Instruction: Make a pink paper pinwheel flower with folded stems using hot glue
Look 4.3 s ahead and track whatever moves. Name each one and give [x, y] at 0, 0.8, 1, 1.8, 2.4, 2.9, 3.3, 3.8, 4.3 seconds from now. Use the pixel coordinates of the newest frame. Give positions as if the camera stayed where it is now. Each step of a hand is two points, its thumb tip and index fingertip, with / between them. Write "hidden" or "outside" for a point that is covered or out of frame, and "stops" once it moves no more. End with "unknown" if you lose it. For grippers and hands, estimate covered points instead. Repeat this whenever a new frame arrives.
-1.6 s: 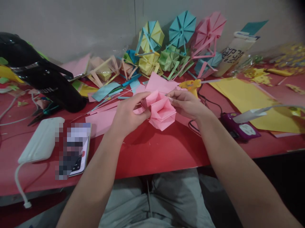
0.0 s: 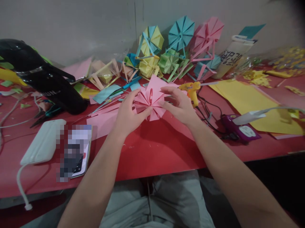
left hand: [150, 108]/[144, 91] [147, 110]/[146, 95] [150, 109]/[145, 97] [146, 107]/[143, 98] [147, 105]/[144, 98] [147, 105]/[144, 98] [147, 105]/[145, 97] [147, 104]/[141, 98] [147, 103]/[142, 98]
right hand: [159, 102]/[159, 91] [157, 110]/[151, 107] [157, 111]/[149, 107] [155, 105]/[151, 109] [157, 104]/[153, 109] [155, 101]/[154, 103] [155, 101]/[154, 103] [157, 103]/[151, 104] [156, 104]/[149, 107]

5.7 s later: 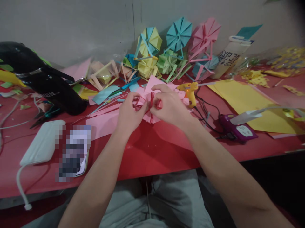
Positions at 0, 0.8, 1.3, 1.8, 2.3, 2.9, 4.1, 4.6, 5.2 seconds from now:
pink folded paper flower: [148, 106] [149, 103] [148, 102] [151, 105] [150, 103] [149, 104] [150, 103] [149, 102] [146, 100]
left hand: [147, 103]/[142, 98] [145, 101]/[137, 95] [144, 111]/[141, 95] [140, 113]/[147, 99] [142, 107]/[137, 96] [141, 106]/[133, 100] [142, 110]/[142, 104] [141, 109]/[139, 108] [140, 107]/[138, 105]
right hand: [155, 107]/[153, 110] [158, 95]/[158, 89] [157, 110]/[154, 91] [159, 104]/[154, 92] [159, 96]/[156, 100] [154, 104]/[154, 102] [154, 103]/[154, 103] [154, 102]/[154, 100] [154, 103]/[155, 97]

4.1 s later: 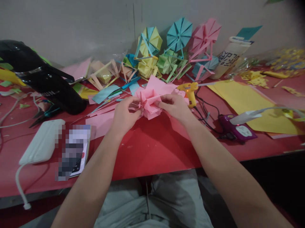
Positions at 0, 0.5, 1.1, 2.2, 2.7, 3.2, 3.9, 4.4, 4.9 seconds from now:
pink folded paper flower: [150, 103] [149, 102] [146, 99] [141, 97] [142, 97] [142, 98] stops
left hand: [143, 110]/[142, 104] [141, 109]/[139, 108] [140, 107]/[139, 105] [135, 107]/[132, 103] [136, 109]/[132, 103] [137, 106]/[132, 104] [137, 106]/[133, 105] [139, 104]/[135, 105] [135, 104]/[134, 104]
right hand: [154, 103]/[154, 103] [154, 102]/[155, 100] [155, 102]/[155, 97] [154, 101]/[154, 94] [159, 99]/[155, 96] [159, 99]/[154, 95] [150, 104]/[156, 104] [151, 104]/[157, 104] [154, 102]/[156, 100]

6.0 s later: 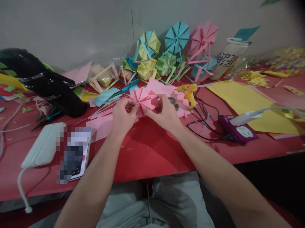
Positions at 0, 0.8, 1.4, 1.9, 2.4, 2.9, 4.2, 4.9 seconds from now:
pink folded paper flower: [144, 101] [144, 103] [143, 102] [144, 101] [144, 105] [143, 105] [143, 109] [143, 106]
left hand: [137, 106]/[136, 107] [137, 108]/[138, 106] [134, 107]/[137, 107] [136, 104]/[134, 100] [137, 105]/[135, 98] [138, 105]/[136, 97] [143, 110]/[133, 102] [136, 102]/[132, 96]

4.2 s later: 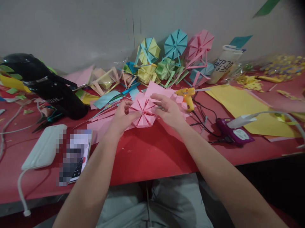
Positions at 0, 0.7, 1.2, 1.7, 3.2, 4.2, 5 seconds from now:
yellow hot glue gun: [187, 94] [187, 94] [190, 82] [175, 95] [173, 99] [169, 101] [169, 102]
left hand: [143, 112]/[134, 105] [137, 105]/[133, 99] [133, 101]/[134, 102] [140, 106]/[139, 109] [143, 108]/[139, 105] [144, 109]/[139, 103] [141, 107]/[137, 104]
right hand: [152, 109]/[150, 96] [181, 102]/[188, 103] [186, 90]/[185, 89] [179, 105]/[173, 99] [175, 107]/[171, 104] [170, 109]/[166, 104] [169, 110]/[169, 107]

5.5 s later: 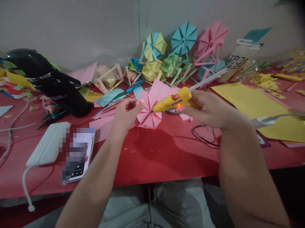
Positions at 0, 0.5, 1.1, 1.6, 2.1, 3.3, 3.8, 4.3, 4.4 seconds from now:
pink folded paper flower: [150, 113] [150, 112] [150, 112] [148, 110] [149, 110] hidden [150, 110] [151, 107] [145, 104]
yellow hot glue gun: [175, 101] [176, 100] [178, 99] [180, 96] [180, 96] [181, 97] [199, 82] [196, 91] [196, 91]
right hand: [175, 110]/[173, 106] [177, 108]/[174, 104] [178, 107]/[174, 103] [181, 104]/[176, 99] [182, 105]/[177, 99] [181, 107]/[179, 101] [194, 89]/[195, 86] [205, 86]/[223, 76] [216, 83]/[234, 72]

